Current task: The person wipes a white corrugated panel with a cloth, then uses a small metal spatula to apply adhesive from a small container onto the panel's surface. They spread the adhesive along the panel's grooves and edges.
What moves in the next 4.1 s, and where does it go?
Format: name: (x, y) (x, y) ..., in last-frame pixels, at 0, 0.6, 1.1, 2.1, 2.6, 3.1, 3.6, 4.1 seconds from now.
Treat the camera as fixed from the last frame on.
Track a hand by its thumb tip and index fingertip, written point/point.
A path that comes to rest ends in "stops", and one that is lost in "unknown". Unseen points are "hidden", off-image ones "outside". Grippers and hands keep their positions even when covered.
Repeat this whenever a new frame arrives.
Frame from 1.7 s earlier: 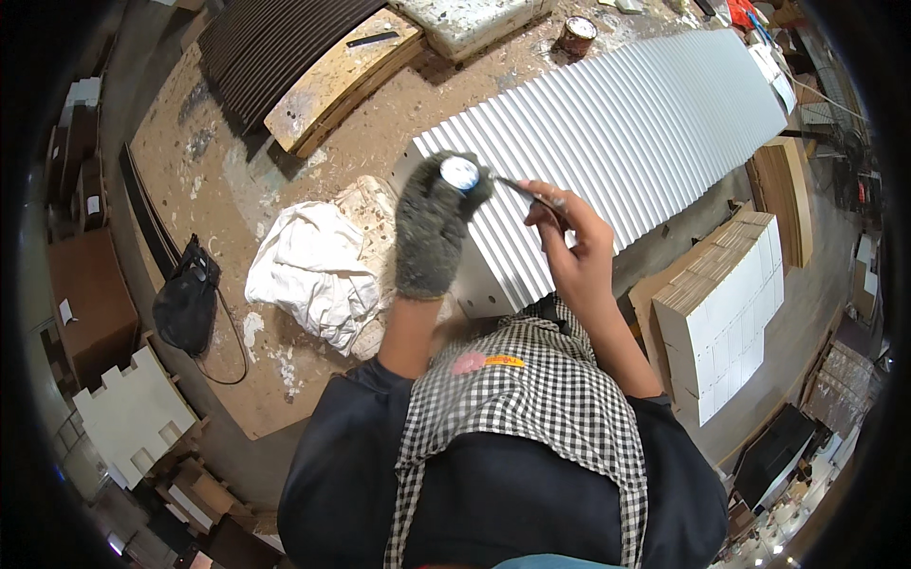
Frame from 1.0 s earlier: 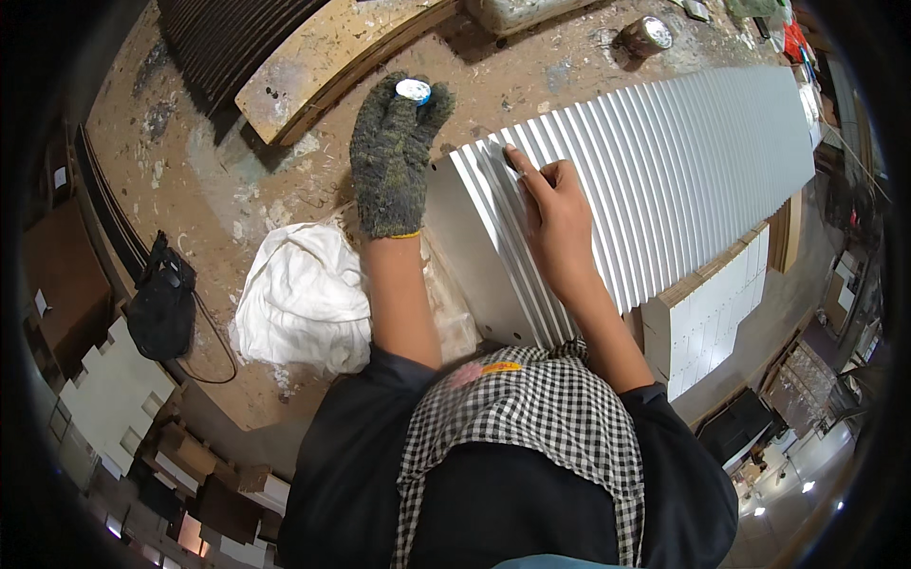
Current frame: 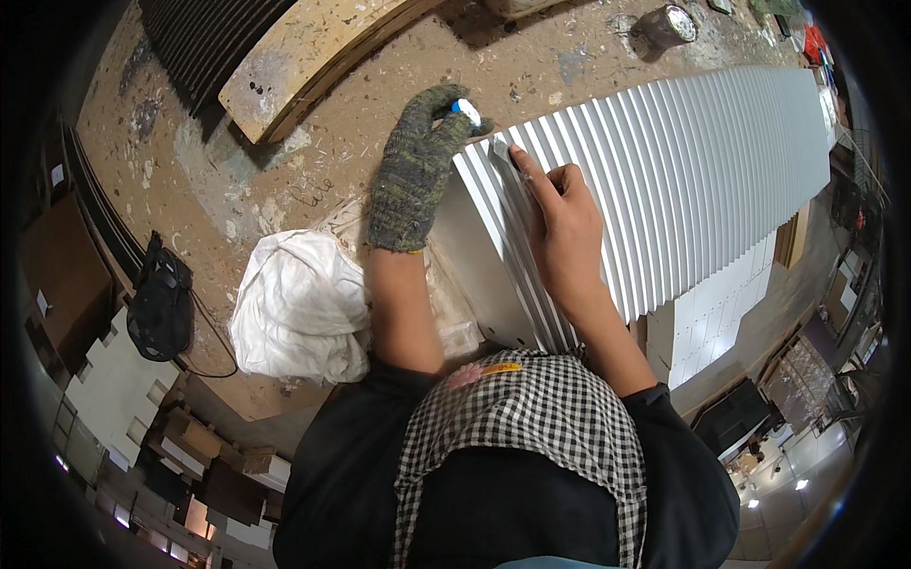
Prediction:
small blue cap of white paste: (465, 112) (467, 111) (449, 114) (451, 117) (446, 120) (429, 113) (443, 118) (446, 120)
small flat metal spatula: (514, 161) (525, 162) (489, 161) (482, 159) (505, 165) (505, 166) (498, 161) (505, 156)
left hand: (461, 113)/(460, 96) (466, 112)/(465, 94) (447, 114)/(448, 97) (445, 117)/(445, 100) (439, 121)/(439, 104) (424, 116)/(427, 100) (437, 119)/(439, 104) (442, 122)/(443, 104)
right hand: (540, 202)/(518, 153) (544, 203)/(528, 155) (523, 201)/(496, 156) (523, 201)/(488, 156) (527, 192)/(511, 159) (530, 192)/(514, 157) (519, 179)/(511, 157) (524, 173)/(519, 156)

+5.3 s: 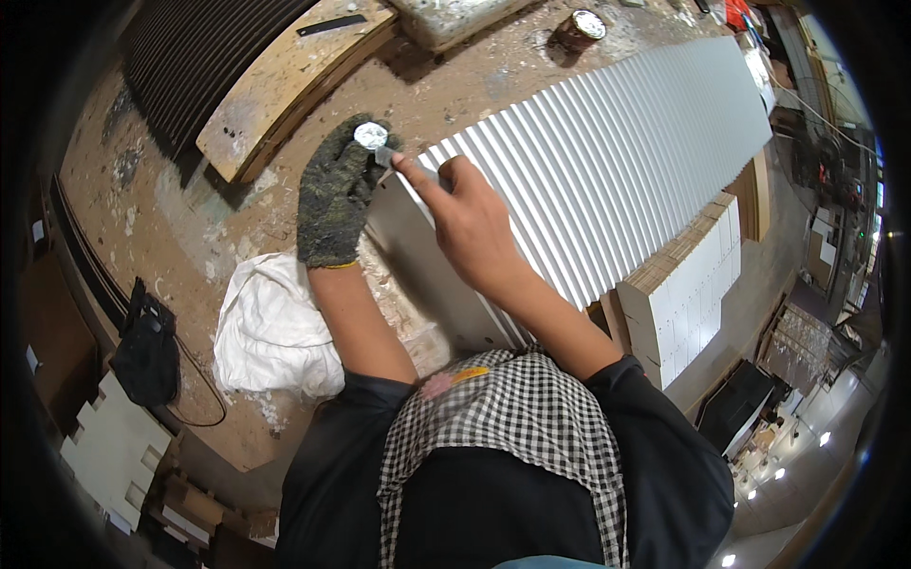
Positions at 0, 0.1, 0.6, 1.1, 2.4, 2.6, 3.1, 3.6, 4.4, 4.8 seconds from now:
small blue cap of white paste: (370, 137) (365, 135) (358, 126) (483, 264) (571, 262) (568, 260) (566, 263) (530, 231) (486, 170) (489, 169)
small flat metal spatula: (389, 159) (391, 165) (457, 239) (544, 299) (607, 269) (594, 272) (592, 276) (596, 253) (626, 192) (626, 189)
left hand: (359, 141)/(367, 125) (356, 141)/(364, 124) (347, 135)/(355, 110) (472, 270)/(482, 231) (567, 274)/(570, 240) (562, 271)/(565, 238) (561, 275)/(563, 242) (527, 245)/(524, 206) (473, 178)/(481, 148) (475, 178)/(483, 149)
right hand: (439, 196)/(401, 157) (444, 201)/(405, 165) (476, 247)/(456, 240) (547, 321)/(538, 310) (609, 281)/(617, 261) (604, 286)/(607, 265) (599, 291)/(601, 271) (610, 263)/(593, 245) (631, 203)/(630, 183) (630, 199)/(630, 180)

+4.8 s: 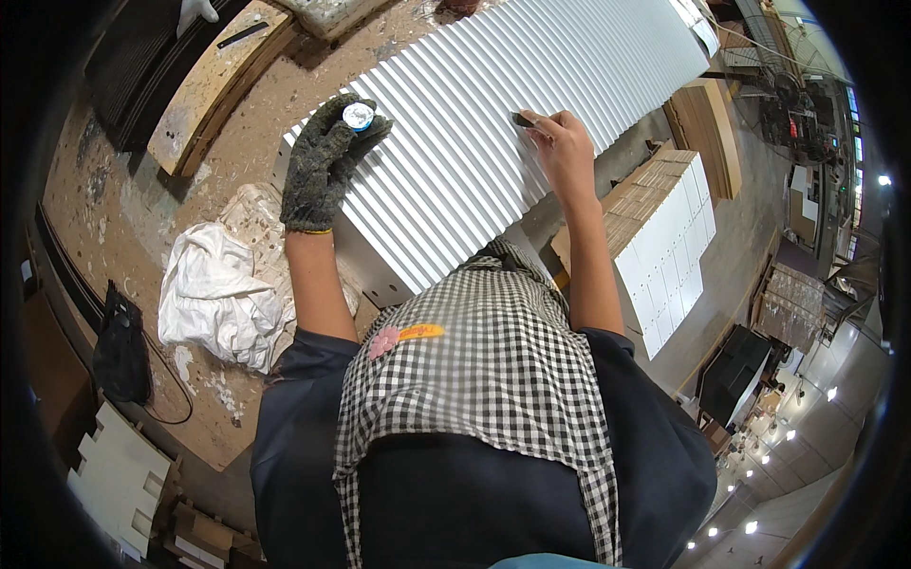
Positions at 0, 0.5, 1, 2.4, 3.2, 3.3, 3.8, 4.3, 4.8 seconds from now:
small flat metal spatula: (524, 121) (526, 121) (526, 119) (553, 114) (544, 97) (541, 94) (528, 83) (530, 84) (542, 82)
right hand: (532, 131)/(525, 111) (532, 131)/(527, 111) (533, 131)/(527, 110) (556, 111)/(558, 109) (549, 90)/(550, 94) (546, 87)/(547, 90) (529, 75)/(531, 79) (530, 78)/(533, 80) (544, 78)/(548, 79)

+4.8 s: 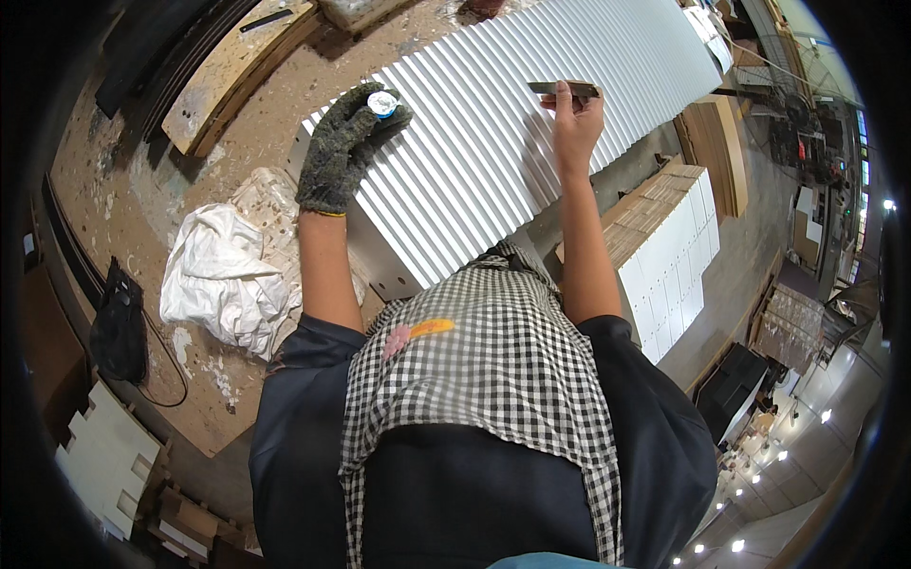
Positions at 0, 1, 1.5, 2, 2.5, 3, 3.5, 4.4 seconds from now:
small blue cap of white paste: (382, 104) (377, 103) (368, 113) (326, 147) (319, 156) (326, 154) stops
small flat metal spatula: (559, 88) (620, 153) (624, 173) (502, 261) (480, 263) (467, 258) stops
left hand: (368, 109)/(379, 91) (364, 110)/(373, 89) (348, 121)/(363, 96) (303, 164)/(315, 134) (301, 172)/(313, 136) (311, 170)/(324, 135) stops
right hand: (562, 84)/(565, 85) (632, 150)/(629, 150) (636, 171)/(631, 170) (514, 253)/(518, 252) (490, 265)/(489, 264) (479, 261)/(469, 253) (478, 260)/(468, 252) (485, 260)/(476, 253)

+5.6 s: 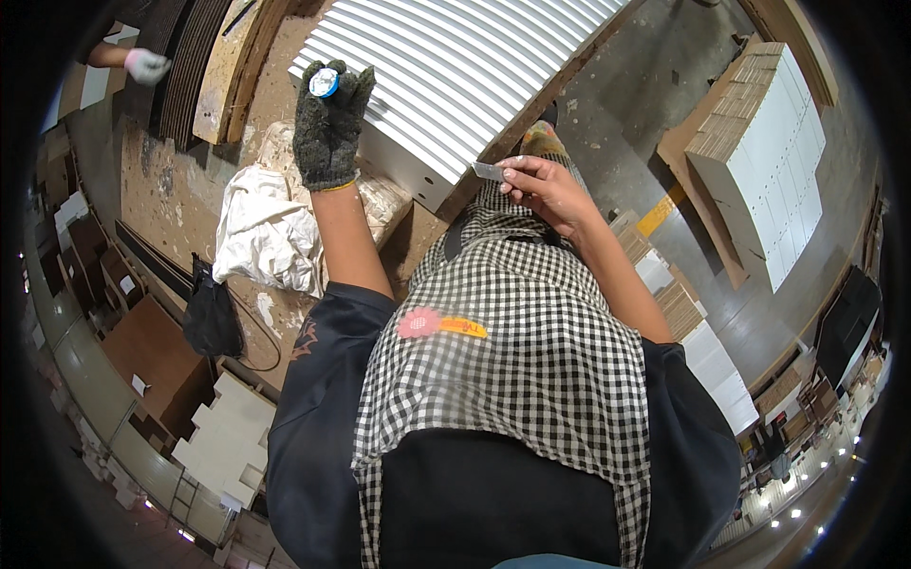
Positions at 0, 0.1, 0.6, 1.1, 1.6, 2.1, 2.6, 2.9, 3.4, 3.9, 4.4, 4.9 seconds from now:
small blue cap of white paste: (323, 83) (324, 83) (325, 83) (324, 83) (325, 83) (325, 83) (325, 83) (326, 83) (326, 82) (325, 84) (326, 82) (388, 143)
small flat metal spatula: (492, 172) (492, 172) (493, 178) (503, 166) (502, 169) (500, 172) (496, 174) (496, 177) (500, 171) (495, 180) (495, 197) (482, 188)
right hand: (507, 172)/(495, 166) (507, 173)/(495, 168) (509, 175)/(498, 171) (505, 175)/(499, 164) (507, 178)/(500, 164) (501, 183)/(495, 167) (500, 182)/(494, 167) (499, 183)/(494, 168) (502, 181)/(497, 167) (500, 190)/(493, 174) (501, 199)/(494, 193) (493, 194)/(491, 204)

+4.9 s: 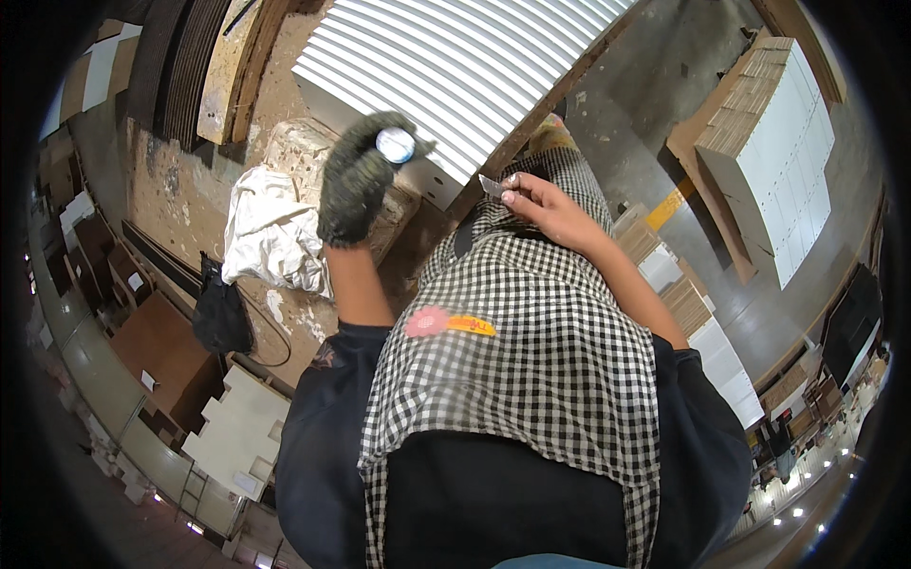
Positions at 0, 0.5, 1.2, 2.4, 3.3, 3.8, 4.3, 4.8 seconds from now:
small blue cap of white paste: (396, 145) (441, 193) (443, 190) (438, 199) stops
left hand: (384, 155)/(396, 120) (442, 201)/(451, 173) (443, 205)/(454, 170) stops

